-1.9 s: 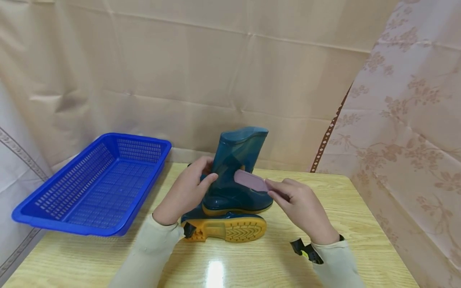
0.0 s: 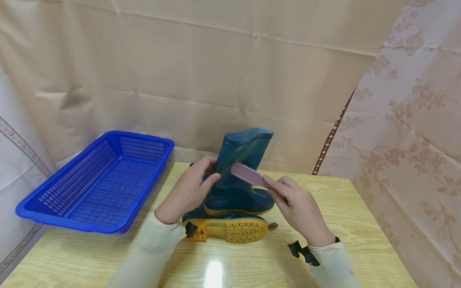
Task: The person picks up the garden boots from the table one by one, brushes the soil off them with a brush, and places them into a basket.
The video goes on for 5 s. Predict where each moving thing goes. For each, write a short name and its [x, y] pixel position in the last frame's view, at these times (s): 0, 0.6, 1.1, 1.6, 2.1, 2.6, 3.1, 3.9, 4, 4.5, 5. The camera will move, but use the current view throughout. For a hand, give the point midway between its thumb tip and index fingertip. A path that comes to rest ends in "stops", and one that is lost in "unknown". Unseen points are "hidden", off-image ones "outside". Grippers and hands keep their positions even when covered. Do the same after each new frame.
pink brush: [254, 178] [264, 183] [259, 182] [255, 182] [258, 185] [255, 184] [257, 188] [258, 187] [259, 185] [277, 164] [277, 164]
right hand: [267, 186] [273, 187] [269, 188] [266, 188] [267, 189] [266, 189] [267, 191] [268, 191] [270, 188] [288, 176] [289, 175]

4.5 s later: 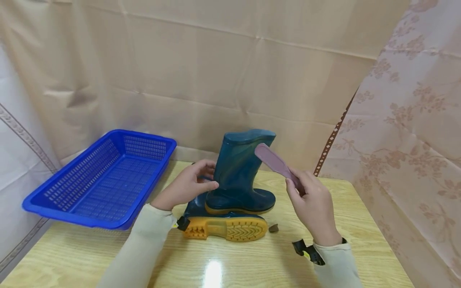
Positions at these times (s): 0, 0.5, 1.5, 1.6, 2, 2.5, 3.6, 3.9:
teal rubber boot with yellow sole: [238, 174] [237, 169] [224, 142] [226, 145] [246, 159] [266, 160] [244, 166] [265, 154]
pink brush: [277, 164] [278, 164] [286, 162] [286, 162] [281, 166] [286, 168] [293, 154] [323, 147]
left hand: [220, 174] [220, 166] [218, 141] [222, 144] [248, 165] [266, 177] [244, 147] [245, 140]
right hand: [288, 176] [289, 175] [296, 173] [295, 173] [291, 175] [289, 173] [301, 165] [325, 162]

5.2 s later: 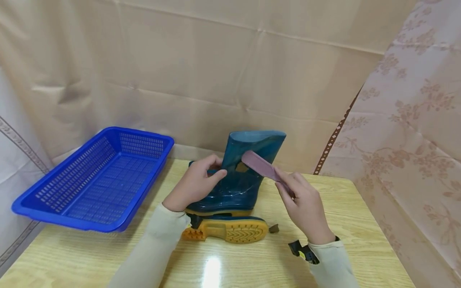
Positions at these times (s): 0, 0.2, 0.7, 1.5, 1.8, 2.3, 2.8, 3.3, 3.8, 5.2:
pink brush: [265, 169] [263, 169] [261, 170] [262, 171] [261, 171] [264, 169] [265, 167] [261, 169] [261, 171] [260, 178]
left hand: [227, 169] [227, 167] [227, 162] [231, 164] [230, 163] [228, 159] [230, 161] [232, 162] [230, 160] [232, 163]
right hand: [276, 177] [275, 178] [274, 178] [273, 179] [273, 180] [276, 177] [275, 176] [273, 178] [271, 180] [271, 185]

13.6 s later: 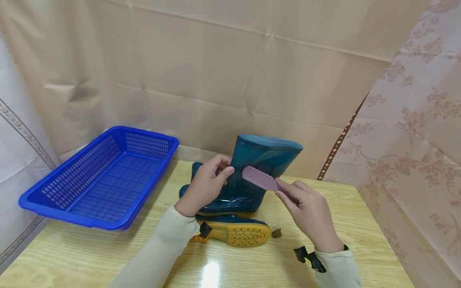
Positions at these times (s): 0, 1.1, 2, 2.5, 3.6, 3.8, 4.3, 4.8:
pink brush: [267, 182] [269, 182] [270, 186] [270, 182] [273, 189] [272, 184] [271, 182] [267, 184]

